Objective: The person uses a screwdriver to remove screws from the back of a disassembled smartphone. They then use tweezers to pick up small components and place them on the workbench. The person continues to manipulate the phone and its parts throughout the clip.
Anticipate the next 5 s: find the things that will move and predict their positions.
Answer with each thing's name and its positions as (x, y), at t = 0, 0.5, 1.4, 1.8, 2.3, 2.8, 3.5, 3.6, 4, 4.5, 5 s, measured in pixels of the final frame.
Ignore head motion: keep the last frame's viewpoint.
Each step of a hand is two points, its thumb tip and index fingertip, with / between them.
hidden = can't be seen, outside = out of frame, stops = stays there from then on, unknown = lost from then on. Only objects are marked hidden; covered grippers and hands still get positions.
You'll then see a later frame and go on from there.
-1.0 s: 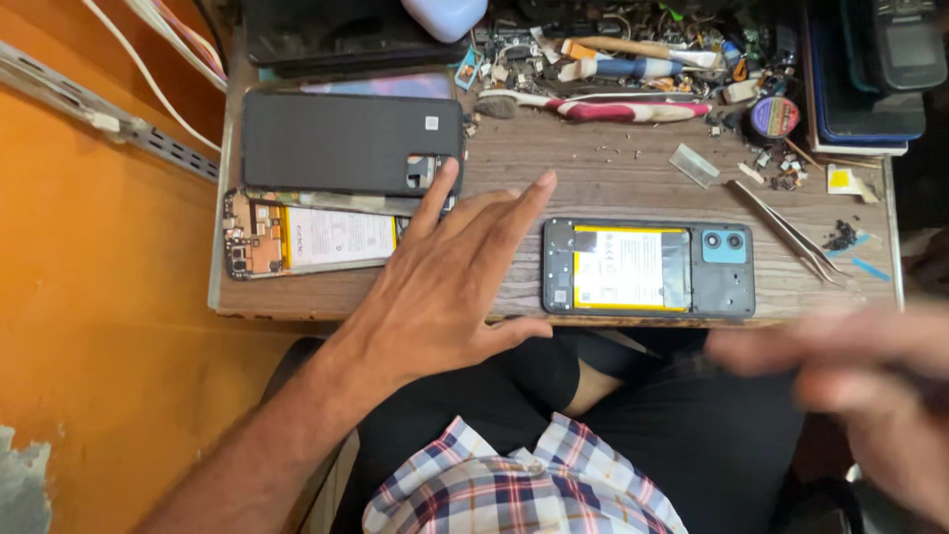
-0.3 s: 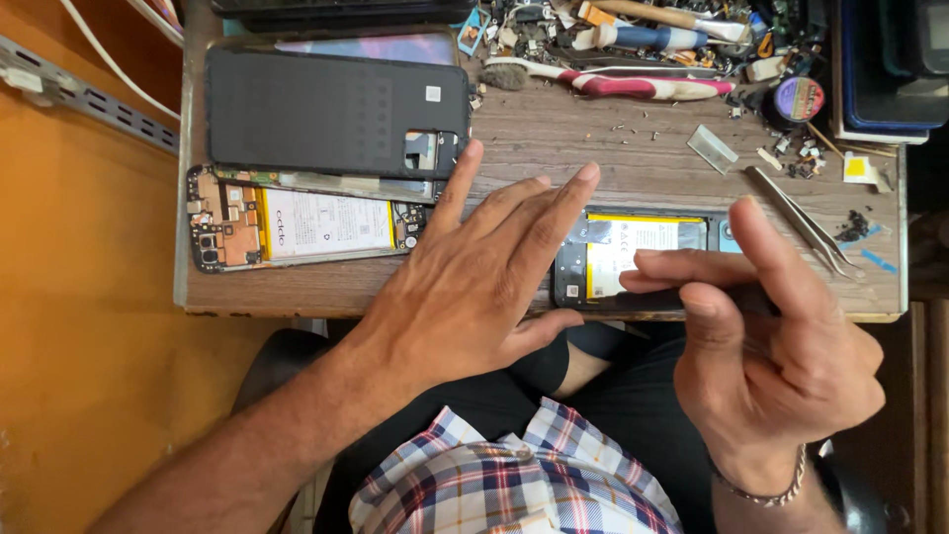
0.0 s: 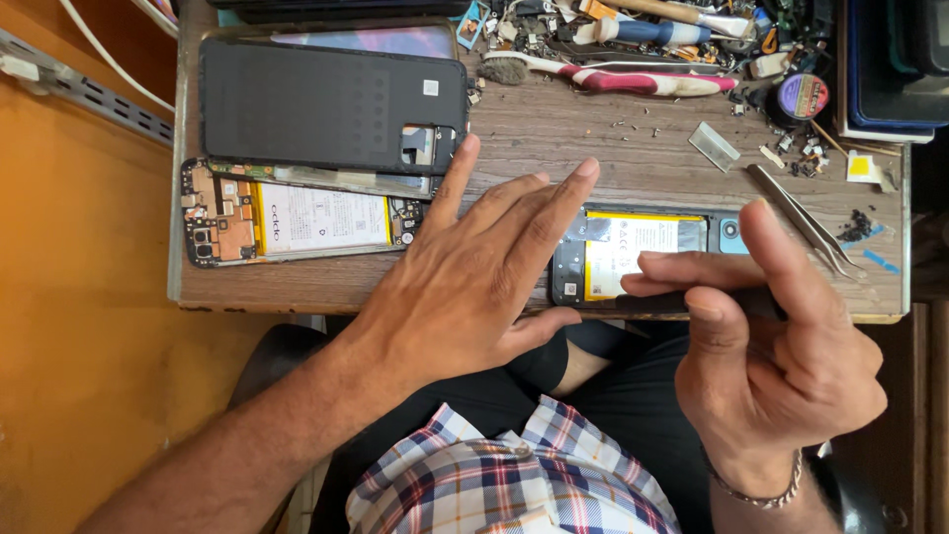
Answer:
small black screwdriver: (678, 303) (669, 303) (674, 284) (663, 302) hidden hidden hidden hidden hidden (640, 279) hidden
right hand: (702, 283)/(750, 213) (687, 279)/(735, 211) (641, 284)/(706, 203) (650, 296)/(679, 243) (623, 285)/(647, 256) (636, 340)/(636, 321) (648, 324)/(641, 303) (653, 361)/(652, 308) (670, 299)/(675, 276) (626, 317)/(644, 266) (664, 297)/(654, 264)

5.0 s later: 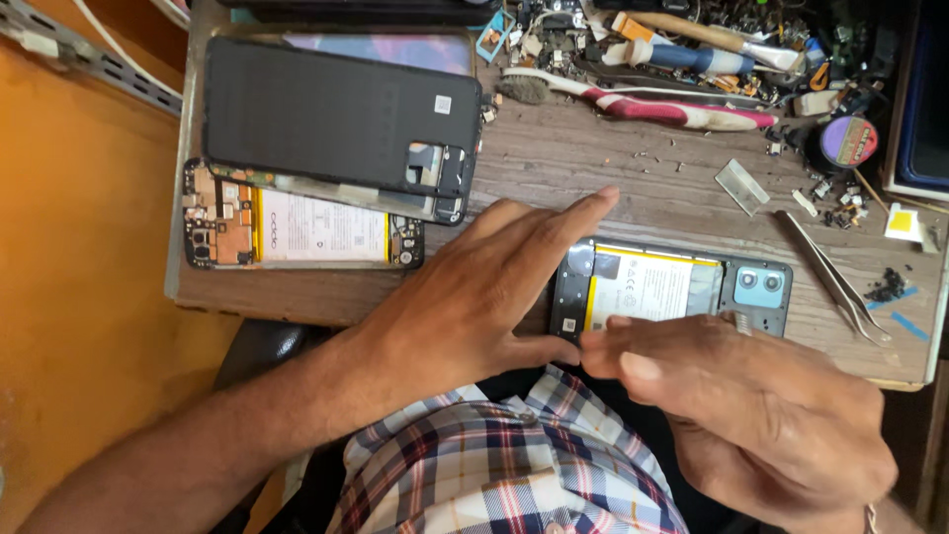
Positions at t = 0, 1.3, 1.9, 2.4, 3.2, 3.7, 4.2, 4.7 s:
left hand: (576, 370)/(604, 189) (580, 383)/(597, 197) (573, 344)/(615, 177) (586, 358)/(607, 178) (581, 366)/(615, 190) (577, 370)/(610, 193) (572, 353)/(590, 170) (566, 354)/(576, 191)
right hand: (638, 369)/(626, 344) (572, 402)/(607, 372) (564, 402)/(550, 366) (551, 346)/(547, 307) (537, 360)/(554, 307) (546, 383)/(557, 317) (642, 467)/(642, 403) (665, 416)/(672, 363)

